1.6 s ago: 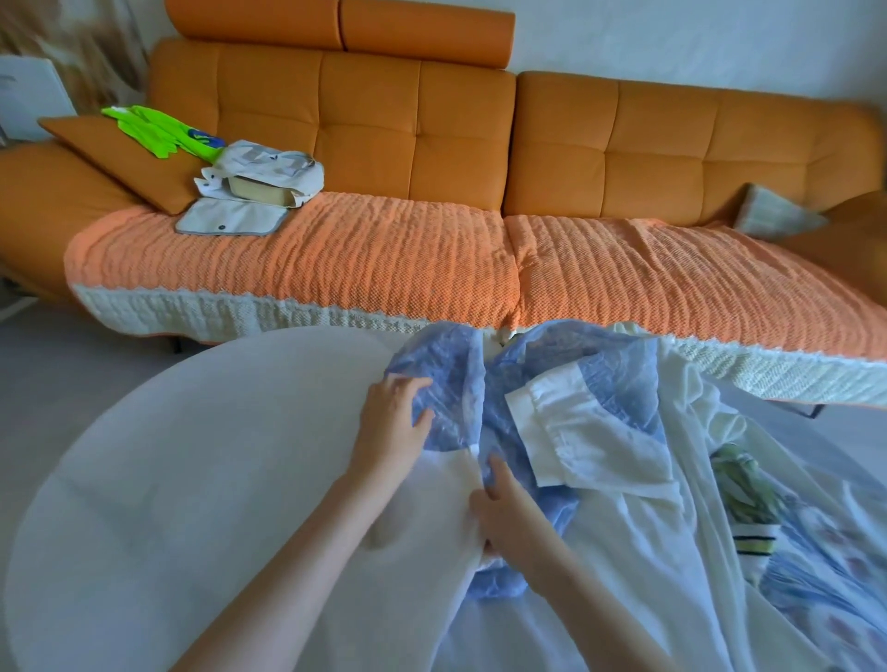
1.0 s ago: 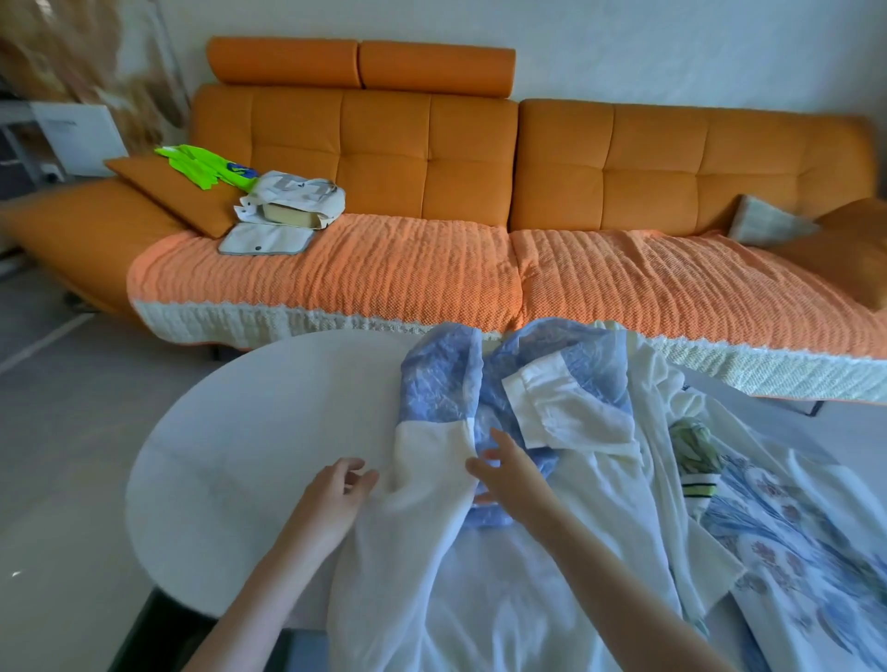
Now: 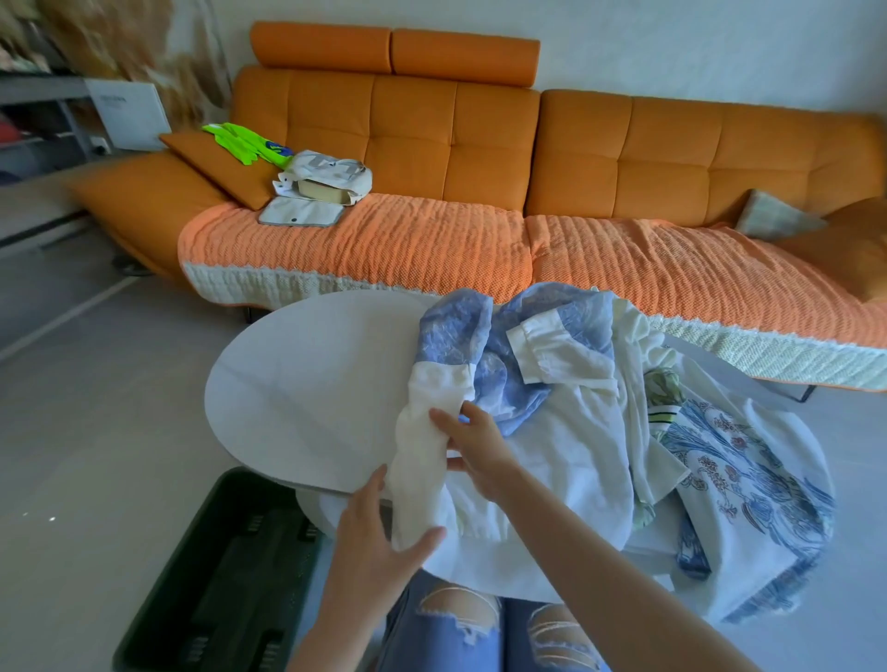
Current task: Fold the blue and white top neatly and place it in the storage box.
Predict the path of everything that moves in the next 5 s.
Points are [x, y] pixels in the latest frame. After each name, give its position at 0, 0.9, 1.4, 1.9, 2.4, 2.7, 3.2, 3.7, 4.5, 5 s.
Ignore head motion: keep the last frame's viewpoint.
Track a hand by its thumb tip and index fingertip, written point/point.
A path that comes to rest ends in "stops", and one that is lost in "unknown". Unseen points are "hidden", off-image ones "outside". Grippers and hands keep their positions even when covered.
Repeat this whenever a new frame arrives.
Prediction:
left hand: [441, 528]/[388, 469] [435, 591]/[442, 520] [395, 518]/[401, 500] [399, 497]/[408, 533] [432, 386]/[416, 408] [412, 377]/[411, 379] [428, 372]/[397, 385] [423, 435]/[428, 439] [421, 485]/[384, 462] [518, 366]/[516, 372]
right hand: [430, 413]/[428, 413] [445, 479]/[446, 468] [433, 505]/[433, 500] [437, 508]/[456, 507] [422, 546]/[431, 547] [444, 531]/[476, 546] [453, 543]/[451, 526] [448, 537]/[454, 550] [609, 494]/[613, 504] [617, 463]/[617, 470]

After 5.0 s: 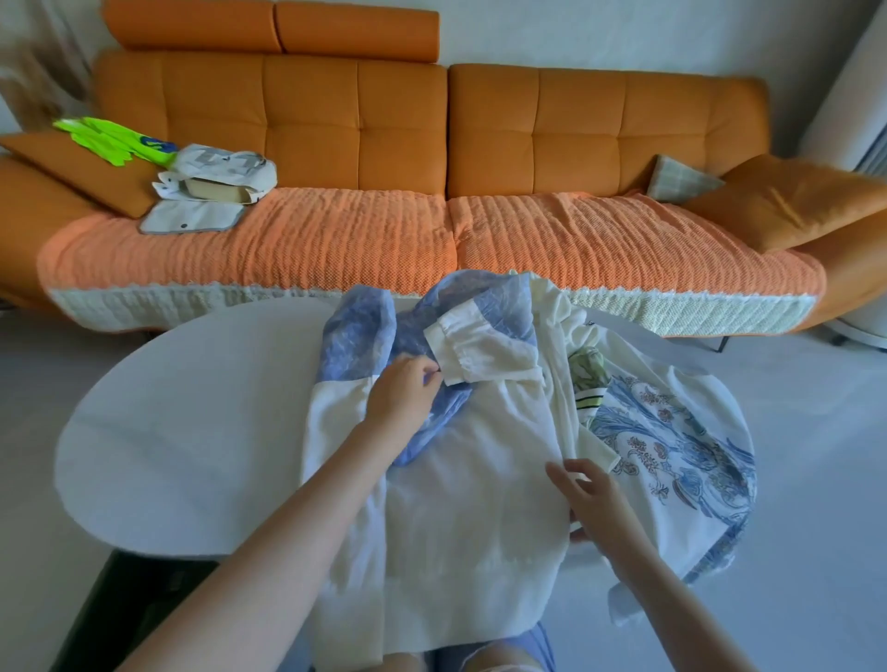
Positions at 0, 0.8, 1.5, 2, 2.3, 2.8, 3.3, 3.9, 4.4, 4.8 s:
blue and white top: [437, 457] [477, 441] [413, 433] [408, 440] [397, 445] [398, 442] [399, 442] [393, 458] [385, 460] [385, 462]
left hand: [432, 372]/[433, 377] [501, 328]/[489, 331] [429, 324]/[407, 319] [409, 333]/[392, 291] [377, 319]/[374, 291] [368, 318]/[370, 302] [370, 349]/[372, 329] [413, 526]/[414, 534] [417, 525]/[426, 535] [424, 537]/[419, 536]
right hand: [546, 464]/[548, 470] [527, 473]/[539, 445] [424, 499]/[400, 476] [420, 335]/[420, 300] [405, 349]/[400, 320] [398, 342]/[395, 322] [403, 340]/[399, 326] [463, 516]/[493, 515] [441, 531]/[448, 525] [485, 605]/[469, 531]

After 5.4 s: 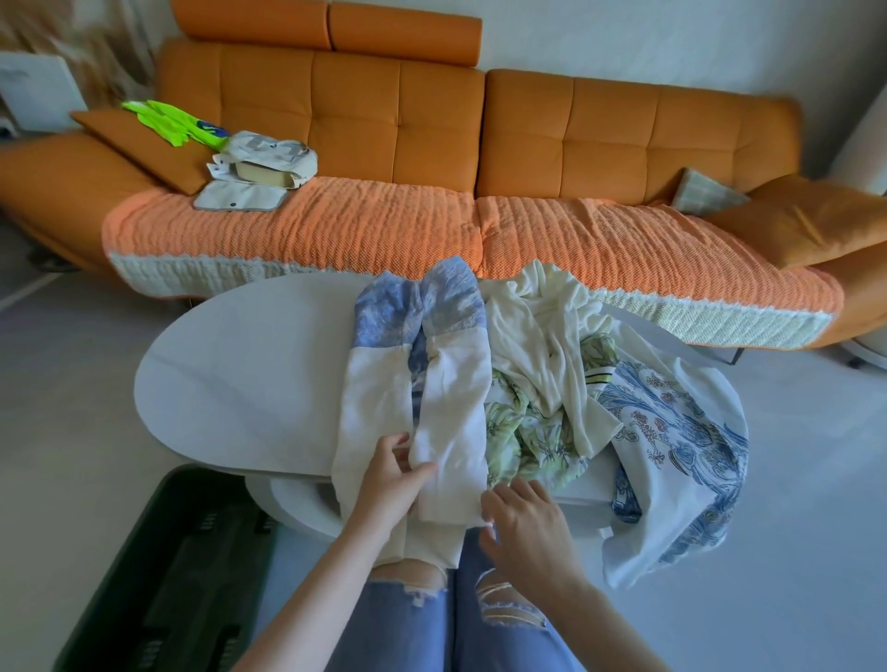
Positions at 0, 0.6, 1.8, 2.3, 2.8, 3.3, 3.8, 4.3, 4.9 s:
left hand: [435, 459]/[415, 435] [453, 457]/[431, 449] [459, 476]/[454, 469] [306, 499]/[318, 468] [370, 547]/[363, 500] [378, 501]/[377, 482] [350, 507]/[341, 486] [340, 548]/[371, 489] [348, 488]/[390, 465]
right hand: [492, 556]/[492, 539] [482, 530]/[462, 480] [475, 530]/[469, 529] [534, 520]/[498, 485] [483, 527]/[478, 494] [447, 542]/[460, 504] [499, 509]/[512, 525] [500, 529]/[487, 511] [470, 485]/[456, 476]

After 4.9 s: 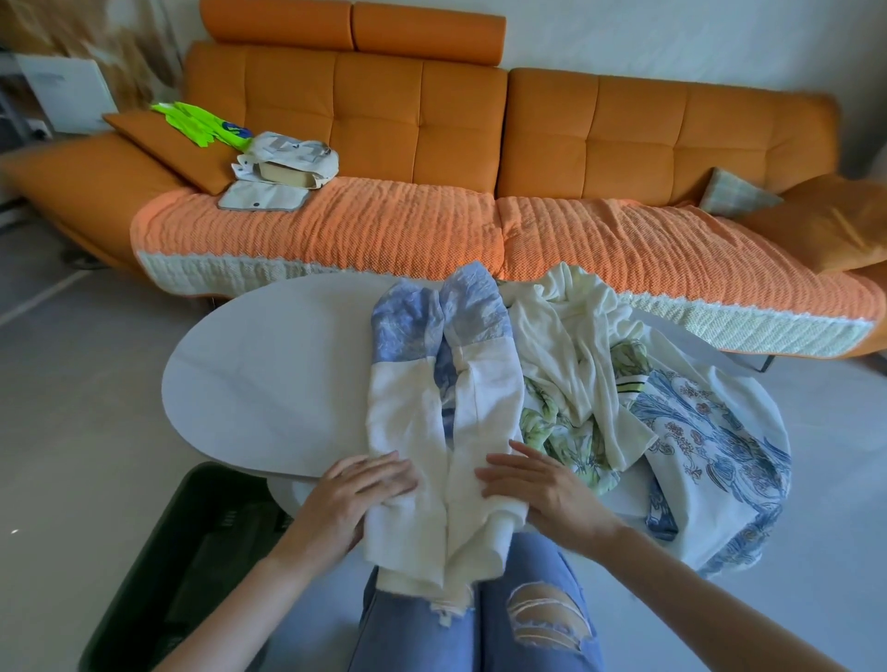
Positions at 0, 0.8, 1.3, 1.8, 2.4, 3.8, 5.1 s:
blue and white top: [446, 416] [445, 360] [441, 370] [442, 371] [442, 374] [438, 355] [429, 347]
left hand: [373, 495]/[416, 474] [383, 378]/[369, 410] [378, 413]/[370, 420] [368, 454]/[357, 452] [375, 410]/[365, 436] [357, 375]/[364, 359] [366, 329]/[358, 361]
right hand: [499, 497]/[483, 487] [506, 372]/[506, 384] [506, 385]/[529, 405] [521, 427]/[537, 428] [519, 395]/[544, 431] [517, 371]/[504, 367] [486, 308]/[484, 343]

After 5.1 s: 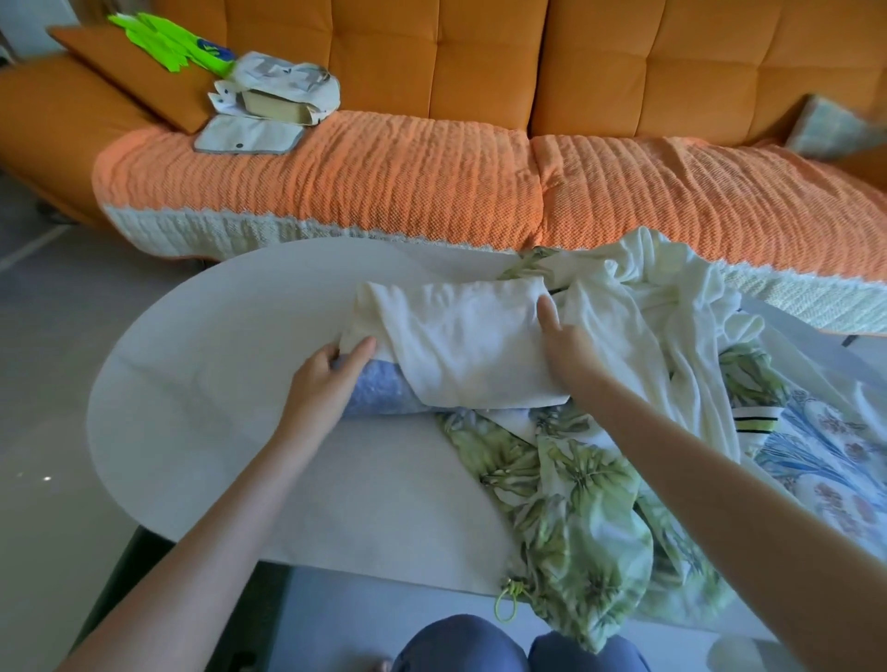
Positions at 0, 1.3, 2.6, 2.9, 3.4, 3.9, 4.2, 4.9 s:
blue and white top: [455, 346] [440, 376] [432, 383] [429, 372] stops
left hand: [366, 329]/[357, 370] [335, 310]/[328, 348] [388, 455]/[344, 371] [352, 439]/[347, 411] [323, 452]/[315, 421] [331, 369]/[319, 386] [291, 351]/[296, 370] [315, 317]/[297, 325]
right hand: [538, 297]/[531, 342] [529, 295]/[545, 339] [475, 434]/[487, 331] [522, 434]/[510, 367] [528, 419]/[504, 357] [500, 375]/[494, 344] [508, 332]/[520, 309] [519, 294]/[533, 302]

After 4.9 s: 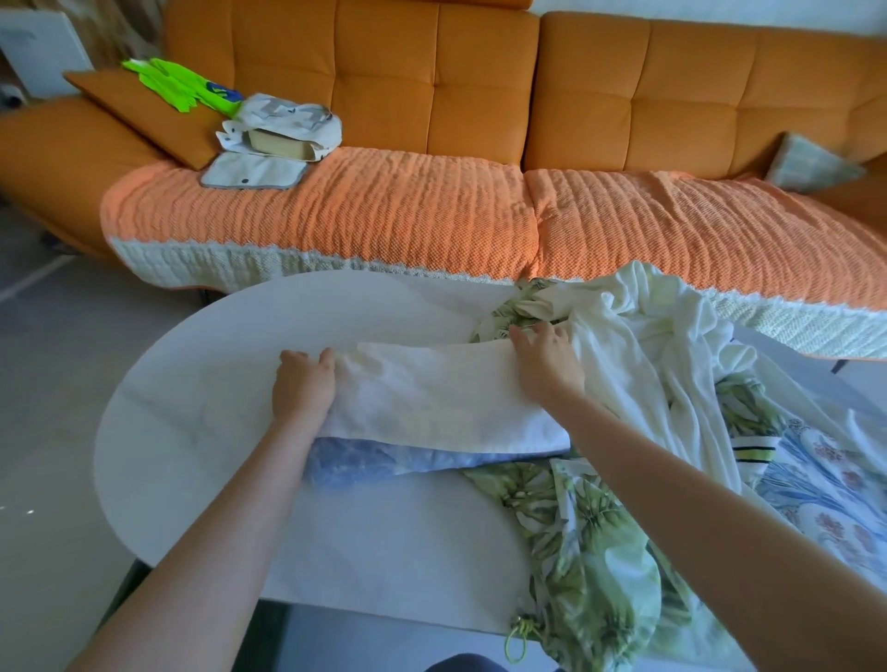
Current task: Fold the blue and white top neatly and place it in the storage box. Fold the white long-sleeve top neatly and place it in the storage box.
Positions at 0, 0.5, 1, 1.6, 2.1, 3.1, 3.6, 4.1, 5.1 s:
blue and white top: [432, 405] [435, 409] [430, 405] [343, 467] [333, 483] outside [168, 653] [212, 643] outside
left hand: [321, 350]/[303, 357] [367, 384]/[348, 353] [359, 387]/[346, 399] [247, 433]/[220, 464] [226, 480]/[199, 496] outside outside outside [97, 645]/[115, 624]
right hand: [519, 326]/[533, 334] [502, 365]/[516, 337] [502, 382]/[533, 392] [420, 434]/[433, 422] [421, 467]/[445, 445] [81, 574]/[34, 569] [203, 568]/[199, 558] [238, 618]/[219, 587] [140, 645]/[159, 585]

